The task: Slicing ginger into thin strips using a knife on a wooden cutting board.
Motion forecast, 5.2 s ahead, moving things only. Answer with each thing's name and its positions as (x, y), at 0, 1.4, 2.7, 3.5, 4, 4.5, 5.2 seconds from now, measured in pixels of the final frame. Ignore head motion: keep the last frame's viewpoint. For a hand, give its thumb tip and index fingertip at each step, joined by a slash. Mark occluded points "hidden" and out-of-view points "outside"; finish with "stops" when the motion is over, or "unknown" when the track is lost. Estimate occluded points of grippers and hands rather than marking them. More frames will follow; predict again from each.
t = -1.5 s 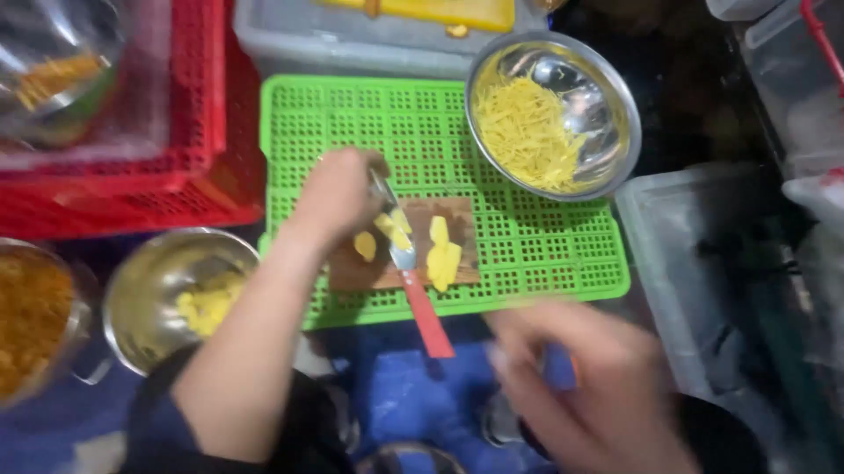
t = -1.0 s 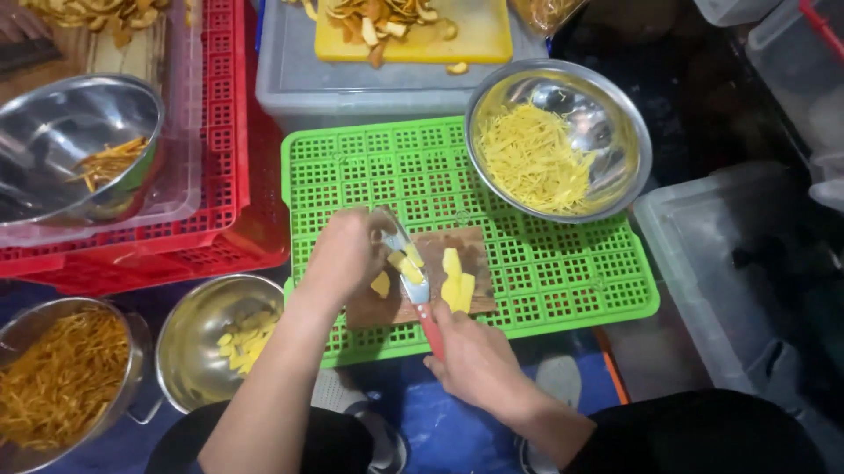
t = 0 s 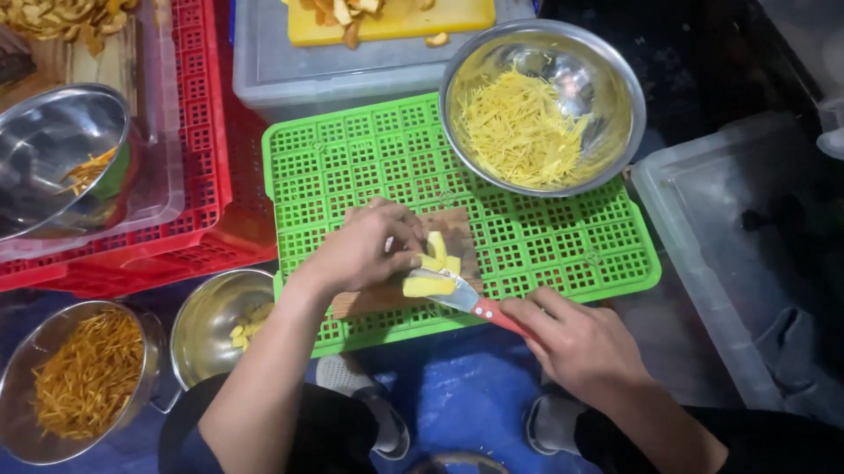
red-handled knife: (468, 302) (494, 270) (526, 261) (539, 255) (530, 264) (511, 296) (509, 315)
stack of ginger slices: (442, 257) (442, 257) (442, 257) (444, 287) (433, 248) (425, 248) (425, 249)
long ginger slice: (429, 286) (468, 255) (452, 251) hidden hidden hidden hidden
left hand: (420, 265)/(420, 259) (389, 267)/(391, 249) (435, 249)/(435, 258) (434, 296)/(453, 277) (426, 265)/(430, 237) (412, 260)/(414, 221) (409, 250)/(419, 235)
right hand: (523, 332)/(505, 308) (543, 318)/(538, 280) (568, 308)/(557, 277) (581, 309)/(574, 270) (579, 311)/(566, 280) (555, 336)/(540, 308) (551, 353)/(538, 322)

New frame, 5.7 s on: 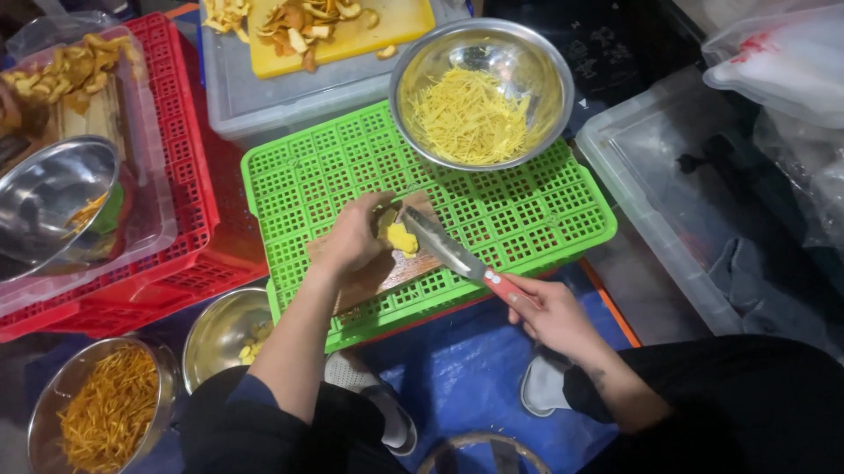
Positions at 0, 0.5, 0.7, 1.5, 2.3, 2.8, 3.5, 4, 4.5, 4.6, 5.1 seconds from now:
red-handled knife: (475, 270) (465, 263) (471, 266) (469, 273) (455, 286) (453, 287) (469, 263) (460, 268) stops
stack of ginger slices: (400, 237) (398, 238) (397, 237) (399, 251) (393, 250) (394, 250) (394, 229) (391, 233) (396, 229) (395, 228) (386, 221)
left hand: (391, 247)/(394, 193) (393, 248)/(392, 193) (387, 247)/(380, 202) (381, 256)/(386, 243) (386, 259)/(368, 232) (384, 262)/(383, 240) (393, 245)/(389, 225) (387, 247)/(386, 226) (392, 244)/(392, 236) (390, 245)/(391, 237) (376, 233)/(375, 222)
right hand: (511, 295)/(500, 272) (505, 289)/(490, 262) (511, 293)/(496, 267) (508, 304)/(495, 275) (498, 328)/(481, 291) (495, 334)/(483, 294) (505, 311)/(500, 273) (500, 315)/(489, 279) (499, 319)/(490, 282) (499, 318)/(489, 281) (492, 323)/(485, 286)

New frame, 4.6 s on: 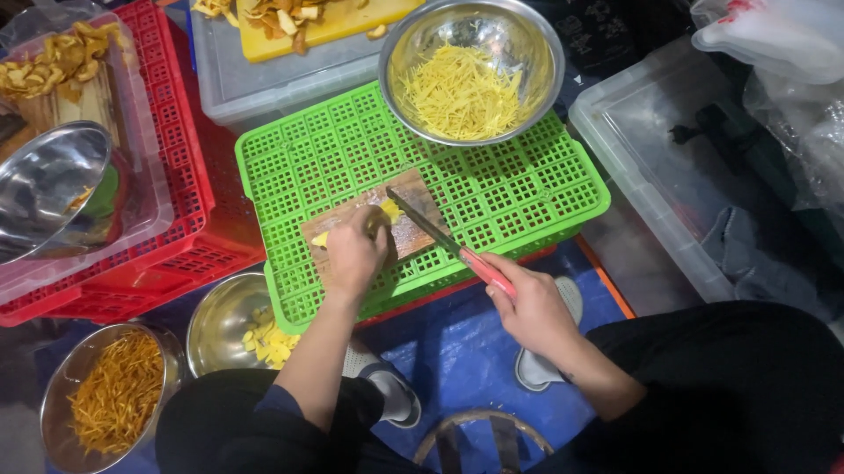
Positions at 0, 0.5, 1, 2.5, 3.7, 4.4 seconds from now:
stack of ginger slices: (389, 209) (380, 202) (392, 200) (384, 217) (386, 217) (403, 229)
left hand: (385, 227)/(385, 219) (370, 214)/(369, 203) (399, 220)/(393, 210) (385, 230)/(375, 220) (387, 229)/(381, 227) (395, 237)/(395, 220)
right hand: (492, 294)/(482, 258) (485, 298)/(477, 262) (473, 304)/(467, 265) (484, 284)/(478, 256) (486, 285)/(477, 255) (498, 277)/(486, 245)

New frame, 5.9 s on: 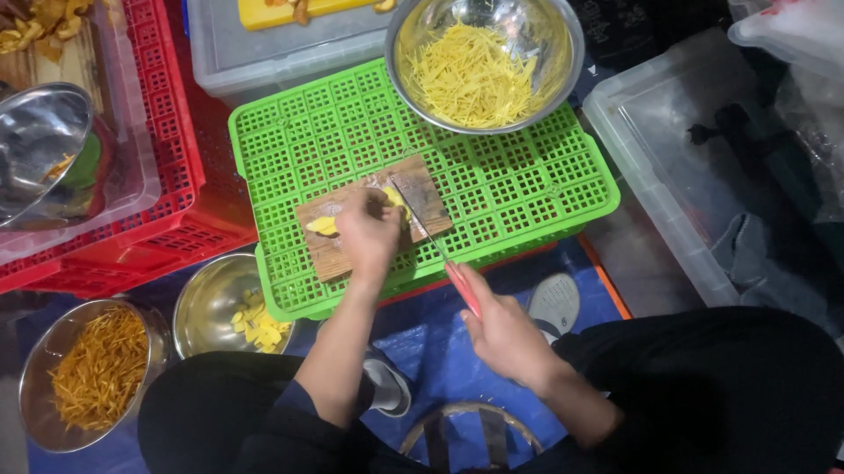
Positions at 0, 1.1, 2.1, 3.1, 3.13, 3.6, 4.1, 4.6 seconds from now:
red-handled knife: (435, 245) (438, 262) (435, 258) (426, 259) (426, 259) (426, 258) (430, 253) (417, 250)
left hand: (400, 211)/(389, 201) (380, 210)/(380, 200) (390, 207)/(385, 198) (389, 208)/(385, 198) (390, 208)/(385, 198) (390, 208)/(386, 200) (387, 215)/(387, 207) (397, 218)/(396, 210)
right hand: (469, 319)/(464, 267) (461, 336)/(465, 280) (465, 337)/(457, 277) (454, 333)/(442, 271) (454, 333)/(442, 270) (456, 331)/(442, 270) (457, 315)/(444, 258) (440, 317)/(428, 264)

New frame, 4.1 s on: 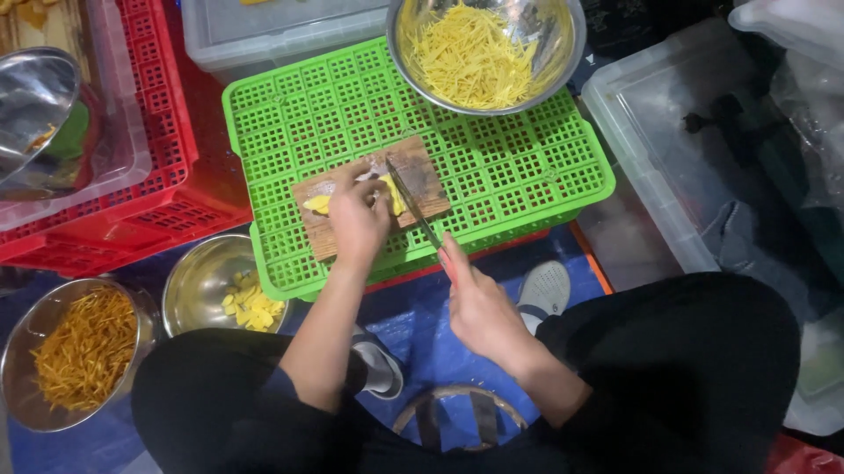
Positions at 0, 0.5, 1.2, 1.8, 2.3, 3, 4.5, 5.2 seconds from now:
red-handled knife: (430, 232) (416, 229) (418, 227) (423, 225) (416, 226) (412, 216) stops
right hand: (455, 294)/(443, 237) (438, 296)/(427, 243) (440, 296)/(429, 242) (441, 286)/(431, 236) (440, 287)/(426, 238) (436, 276)/(422, 229) (438, 282)/(423, 236) (437, 274)/(422, 230)

